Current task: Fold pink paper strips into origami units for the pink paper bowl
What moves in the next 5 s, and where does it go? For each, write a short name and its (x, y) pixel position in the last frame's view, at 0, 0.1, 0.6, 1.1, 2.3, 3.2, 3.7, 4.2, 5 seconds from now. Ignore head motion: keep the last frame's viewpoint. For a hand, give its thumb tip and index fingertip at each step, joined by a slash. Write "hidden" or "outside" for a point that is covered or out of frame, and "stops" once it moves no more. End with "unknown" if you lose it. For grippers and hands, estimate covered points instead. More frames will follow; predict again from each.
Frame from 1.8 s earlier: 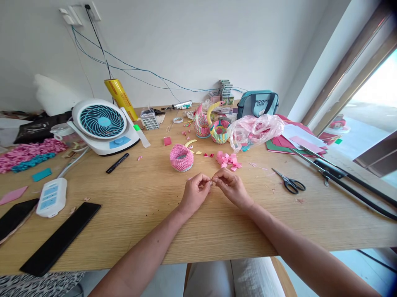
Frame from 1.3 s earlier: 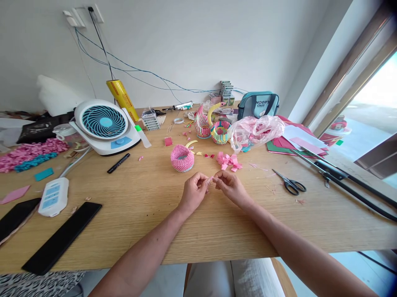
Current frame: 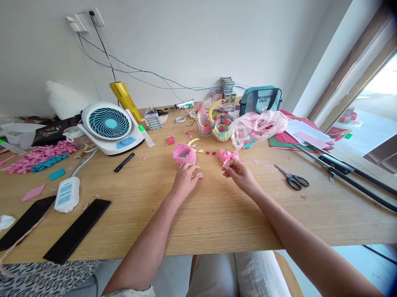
small pink paper piece: (200, 175) (200, 176) (210, 175) (217, 176) (215, 178) (216, 180) (207, 177) (200, 177) (217, 176)
left hand: (199, 173)/(200, 170) (202, 177)/(200, 174) (209, 175)/(213, 177) (217, 180)/(218, 178) (217, 181)/(219, 179) (217, 182)/(217, 182) (208, 175)/(209, 180) (204, 175)/(207, 172) (215, 181)/(218, 174)
right hand: (223, 167)/(225, 169) (220, 170)/(223, 171) (218, 174)/(219, 175) (221, 174)/(221, 177) (221, 178)/(216, 178) (219, 180)/(216, 182) (235, 163)/(234, 161) (238, 163)/(237, 164) (217, 174)/(220, 176)

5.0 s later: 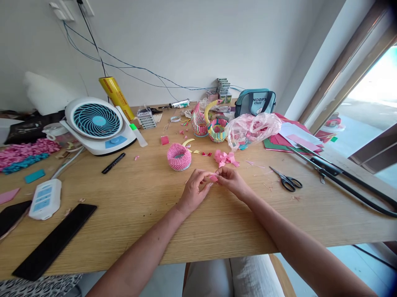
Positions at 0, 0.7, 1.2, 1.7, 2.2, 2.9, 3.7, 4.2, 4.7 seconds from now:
small pink paper piece: (213, 178) (207, 178) (209, 190) (213, 184) (207, 178) (206, 179) (205, 178) (207, 179) (208, 175)
thin wooden toothpick: hidden (221, 172) (213, 182) (213, 182) (214, 182) (212, 178) hidden hidden hidden
left hand: (211, 183)/(215, 176) (208, 176)/(208, 179) (214, 182)/(211, 190) (212, 183)/(209, 187) (210, 182)/(207, 182) (209, 184)/(210, 183) (211, 180)/(211, 182) (211, 182)/(211, 184) (210, 179)/(208, 181)
right hand: (213, 176)/(216, 178) (223, 173)/(217, 171) (215, 184)/(209, 182) (220, 181)/(215, 183) (218, 183)/(213, 184) (212, 178)/(214, 179) (211, 178)/(212, 176) stops

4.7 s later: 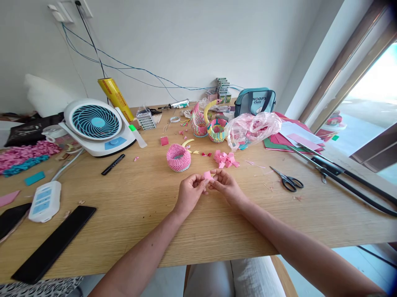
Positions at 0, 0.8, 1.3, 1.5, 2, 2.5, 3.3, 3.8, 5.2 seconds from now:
small pink paper piece: (208, 176) (206, 185) (205, 185) (204, 185) (205, 188) (206, 187) (209, 185) (210, 181) (209, 180)
thin wooden toothpick: hidden hidden (210, 184) (211, 185) hidden hidden hidden hidden (215, 174)
right hand: (210, 180)/(211, 174) (209, 181)/(210, 183) (213, 185)/(207, 185) (214, 185)/(207, 186) (214, 187)/(207, 190) (210, 183)/(210, 187) (213, 181)/(213, 186) (210, 181)/(214, 181) (209, 180)/(212, 182)

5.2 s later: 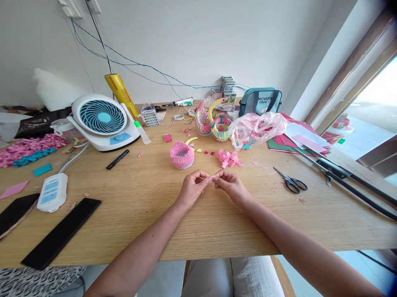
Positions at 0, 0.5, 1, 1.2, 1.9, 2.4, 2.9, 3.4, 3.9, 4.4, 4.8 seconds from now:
small pink paper piece: (213, 177) (211, 178) (212, 178) (210, 179) (212, 177) (209, 182) (212, 177) (208, 177) (208, 175) (203, 171) (201, 169)
black-handled scissors: (291, 181) (291, 181) (291, 181) (291, 181) (291, 181) (291, 181) (291, 181) (291, 181) (291, 181) (291, 182) (276, 179)
left hand: (213, 178)/(211, 181) (211, 177)/(209, 182) (213, 178)/(210, 182) (211, 176)/(212, 180) (214, 179)/(210, 179) (210, 175)/(207, 179) (212, 177)/(207, 175) (209, 175)/(203, 174) (207, 175)/(208, 173) (202, 174)/(203, 167) (200, 174)/(201, 163)
right hand: (213, 178)/(215, 180) (213, 178)/(215, 181) (214, 177)/(215, 179) (214, 177)/(215, 180) (215, 176)/(217, 178) (210, 186)/(210, 184) (212, 179)/(216, 184) (210, 180)/(214, 186) (211, 179)/(211, 183) (295, 186)/(295, 184) (276, 179)/(277, 182)

